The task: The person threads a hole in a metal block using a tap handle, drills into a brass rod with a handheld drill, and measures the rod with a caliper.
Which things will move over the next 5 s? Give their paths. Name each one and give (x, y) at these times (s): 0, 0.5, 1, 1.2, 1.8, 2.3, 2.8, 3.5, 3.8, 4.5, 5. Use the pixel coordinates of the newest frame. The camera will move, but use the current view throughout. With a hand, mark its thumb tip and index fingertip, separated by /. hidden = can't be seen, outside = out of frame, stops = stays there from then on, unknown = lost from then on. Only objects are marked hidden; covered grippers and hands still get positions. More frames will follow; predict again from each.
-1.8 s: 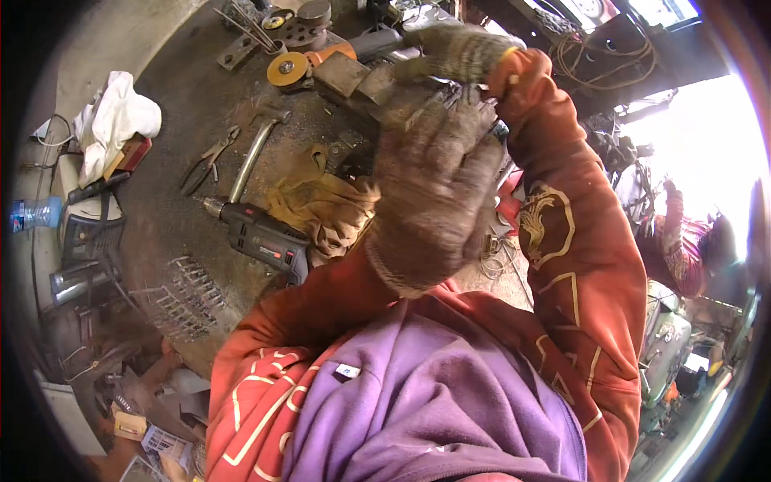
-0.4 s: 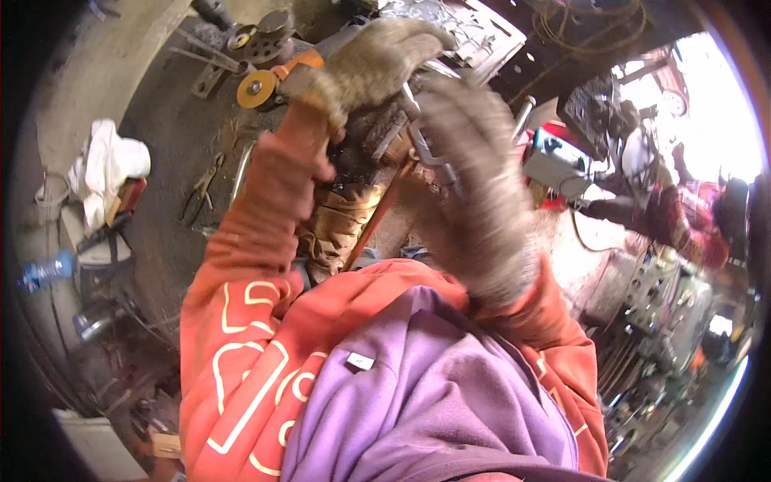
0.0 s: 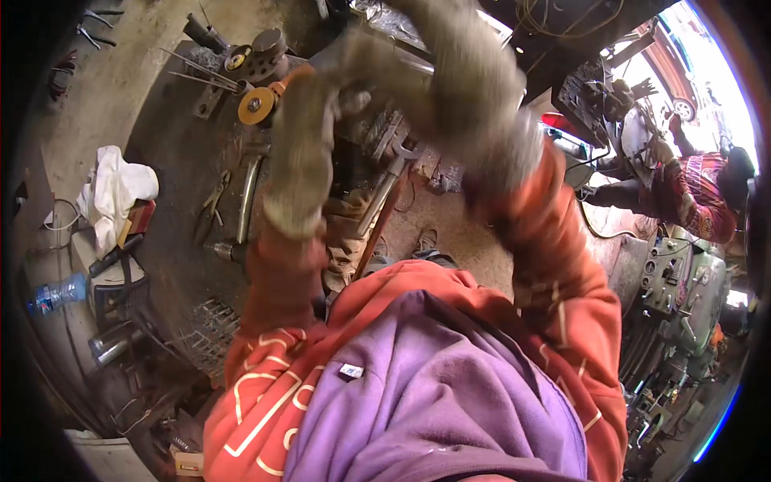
metal tap handle: (410, 147) (409, 129) (409, 145) (425, 124) (423, 126) (419, 131) (393, 147) (419, 121) (423, 132) (428, 129) (418, 134)
left hand: (371, 99)/(359, 62) (382, 65)/(378, 47) (364, 92)/(378, 65) (396, 159)/(382, 120) (443, 42)/(442, 36) (363, 80)/(361, 60) (346, 86)/(352, 71) (422, 63)/(417, 43) (362, 121)/(381, 114) (334, 123)/(368, 106) (479, 90)/(488, 72)
right hand: (360, 73)/outside (437, 122)/(448, 50) (324, 71)/outside (379, 82)/(384, 57) (276, 251)/(256, 157) (423, 116)/(429, 68) (319, 110)/(335, 18) (261, 183)/(235, 116) (418, 63)/(413, 42) (416, 65)/(426, 34) (270, 227)/(244, 179)

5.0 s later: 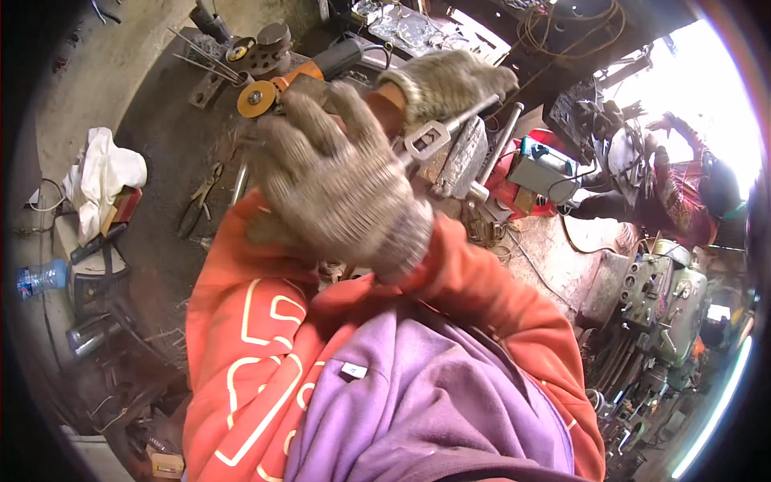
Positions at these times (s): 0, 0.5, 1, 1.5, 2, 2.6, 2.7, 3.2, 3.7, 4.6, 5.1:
metal tap handle: (426, 141) (432, 138) (438, 131) (400, 138) (401, 136) (403, 134) (397, 135) (389, 128) (429, 133) (430, 130) (436, 141)
left hand: (488, 106)/(499, 90) (362, 72)/(394, 79) (410, 51)/(433, 65) (341, 71)/(351, 53) (504, 190)/(510, 173) (328, 119)/(323, 86) (363, 59)/(373, 50) (497, 222)/(499, 206) (453, 60)/(429, 68) (478, 250)/(444, 223) (486, 213)/(476, 195)
right hand: (280, 211)/(263, 157) (442, 96)/(434, 70) (429, 210)/(522, 129) (400, 187)/(463, 107) (386, 183)/(436, 117) (398, 176)/(474, 113) (408, 177)/(487, 116) (423, 130)/(424, 100) (489, 139)/(453, 107) (408, 172)/(477, 117) (468, 158)/(450, 122)

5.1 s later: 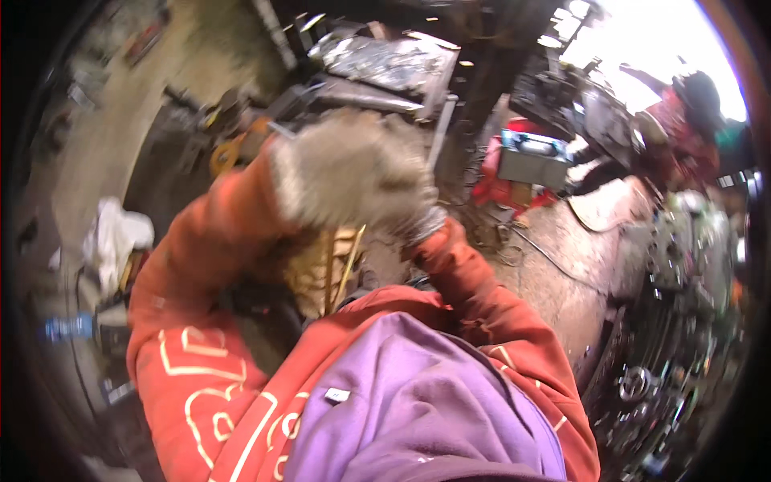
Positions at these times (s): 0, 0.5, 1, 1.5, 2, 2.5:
metal tap handle: (342, 154) (354, 161) (323, 161) (325, 155) (326, 150) (375, 161)
left hand: (408, 206)/(397, 192) (366, 149)/(363, 128) (274, 191)/(277, 172) (400, 145)/(415, 119) (290, 181)/(293, 175) (400, 188)/(400, 154)
right hand: (383, 160)/(362, 133) (340, 191)/(381, 117) (334, 189)/(388, 114) (341, 183)/(379, 114) (343, 196)/(395, 119) (345, 170)/(367, 126)

